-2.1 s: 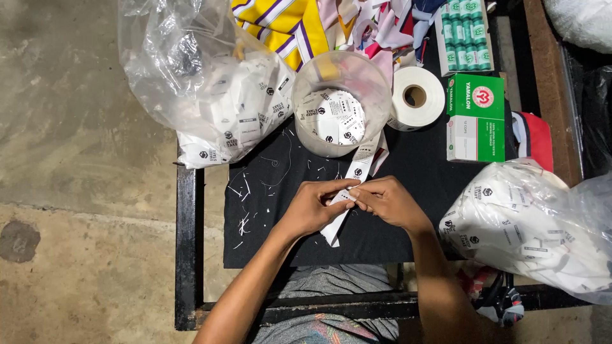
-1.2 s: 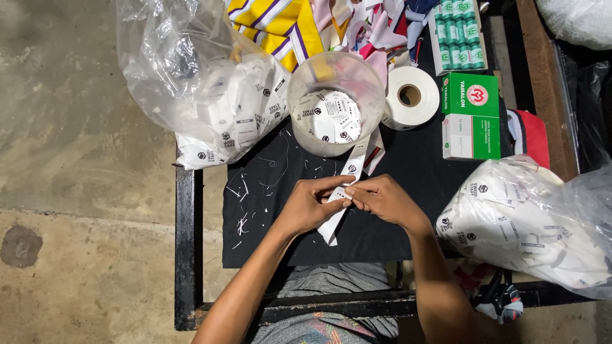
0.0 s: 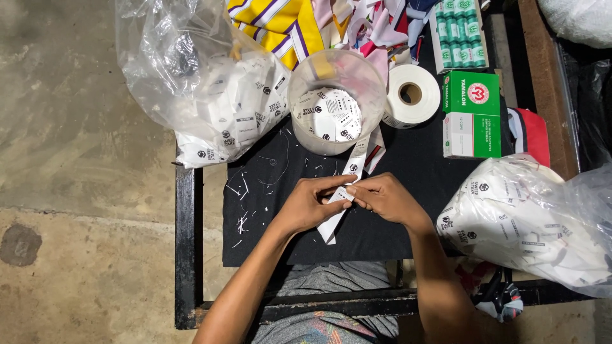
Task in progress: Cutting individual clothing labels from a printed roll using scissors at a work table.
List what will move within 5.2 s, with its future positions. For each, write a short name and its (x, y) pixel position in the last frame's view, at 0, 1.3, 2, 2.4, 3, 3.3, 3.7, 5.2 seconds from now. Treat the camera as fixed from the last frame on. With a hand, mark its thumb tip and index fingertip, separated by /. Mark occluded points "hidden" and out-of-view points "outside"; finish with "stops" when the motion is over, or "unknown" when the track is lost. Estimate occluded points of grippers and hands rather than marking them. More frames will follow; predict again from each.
white printed label strip: (339, 200) (339, 200) (338, 201) (339, 202) (337, 200) (337, 198) (329, 204) (325, 180)
left hand: (348, 206)/(354, 178) (348, 206)/(355, 175) (347, 207)/(355, 178) (347, 208)/(355, 178) (344, 206)/(349, 170) (337, 195)/(341, 170) (332, 180)/(337, 168) (319, 173)/(329, 166)
right hand: (349, 188)/(358, 207) (348, 189)/(361, 208) (348, 190)/(362, 209) (349, 191)/(363, 210) (355, 196)/(355, 207) (347, 195)/(346, 198) (337, 202)/(338, 191) (337, 198)/(333, 168)

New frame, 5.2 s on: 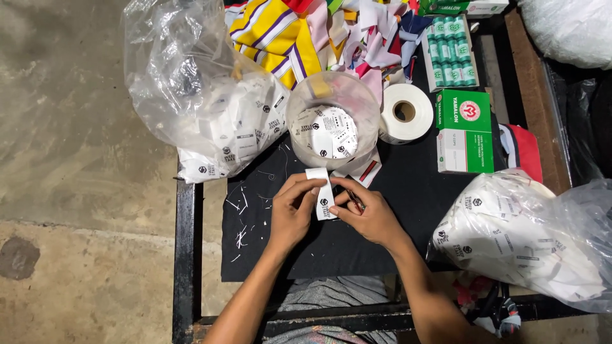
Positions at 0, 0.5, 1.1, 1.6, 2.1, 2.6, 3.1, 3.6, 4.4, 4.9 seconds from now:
white printed label strip: (322, 194) (325, 180) (314, 214) (332, 210) (321, 228) (325, 231) (321, 224) (320, 223) stops
small thread snips: (355, 199) (368, 195) (350, 213) (355, 207) (355, 208) (365, 201) (361, 202) (358, 201) (350, 200) (347, 200)
left hand: (316, 188)/(325, 181) (306, 186)/(307, 169) (280, 175)/(286, 168) (327, 209)/(332, 199) (332, 224)/(329, 220) (339, 227)/(333, 228) (335, 207)/(337, 210) (334, 204)/(337, 207) (331, 202)/(334, 199) (333, 202)/(336, 199)
right hand: (334, 211)/(329, 183) (340, 201)/(341, 181) (331, 217)/(327, 212) (339, 209)/(332, 202) (336, 211)/(332, 201) (341, 210)/(339, 199) (337, 212)/(336, 205) (341, 200)/(332, 191) (339, 204)/(330, 196) (340, 204)/(330, 199)

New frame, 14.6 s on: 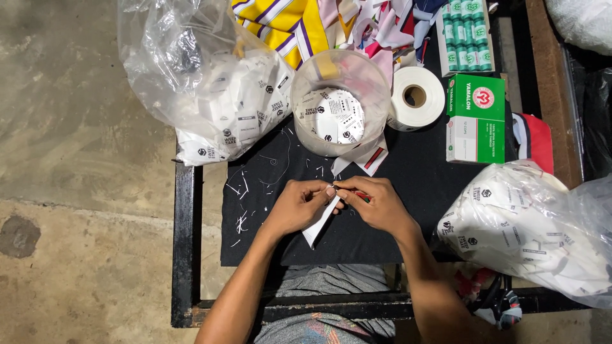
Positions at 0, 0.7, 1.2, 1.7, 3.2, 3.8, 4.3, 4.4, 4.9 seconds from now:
small thread snips: (353, 191) (360, 190) (365, 185) (360, 183) stops
left hand: (338, 190)/(344, 197) (336, 190)/(343, 196) (335, 191)/(341, 177) (330, 180)/(332, 175) (335, 188)/(342, 184) stops
right hand: (339, 191)/(332, 185) (343, 188)/(338, 178) (347, 187)/(340, 176) (346, 186)/(340, 169) (342, 188)/(335, 176) stops

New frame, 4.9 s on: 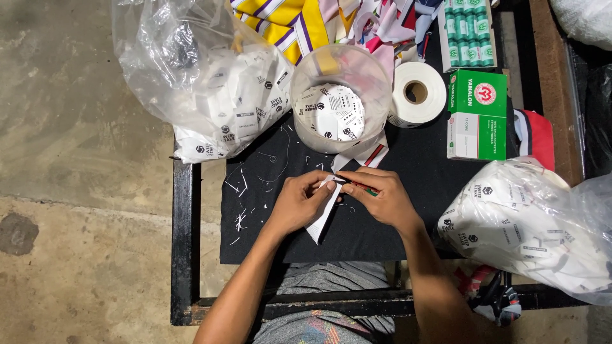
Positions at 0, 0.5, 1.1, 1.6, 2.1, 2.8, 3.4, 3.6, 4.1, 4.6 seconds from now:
left hand: (335, 184)/(343, 181) (338, 182)/(344, 182) (337, 180)/(343, 180) (339, 183)/(345, 180) (335, 181)/(343, 179) (336, 184)/(343, 181) (336, 187)/(342, 187) (336, 188)/(342, 187) (338, 184)/(344, 182) (338, 187)/(339, 168)

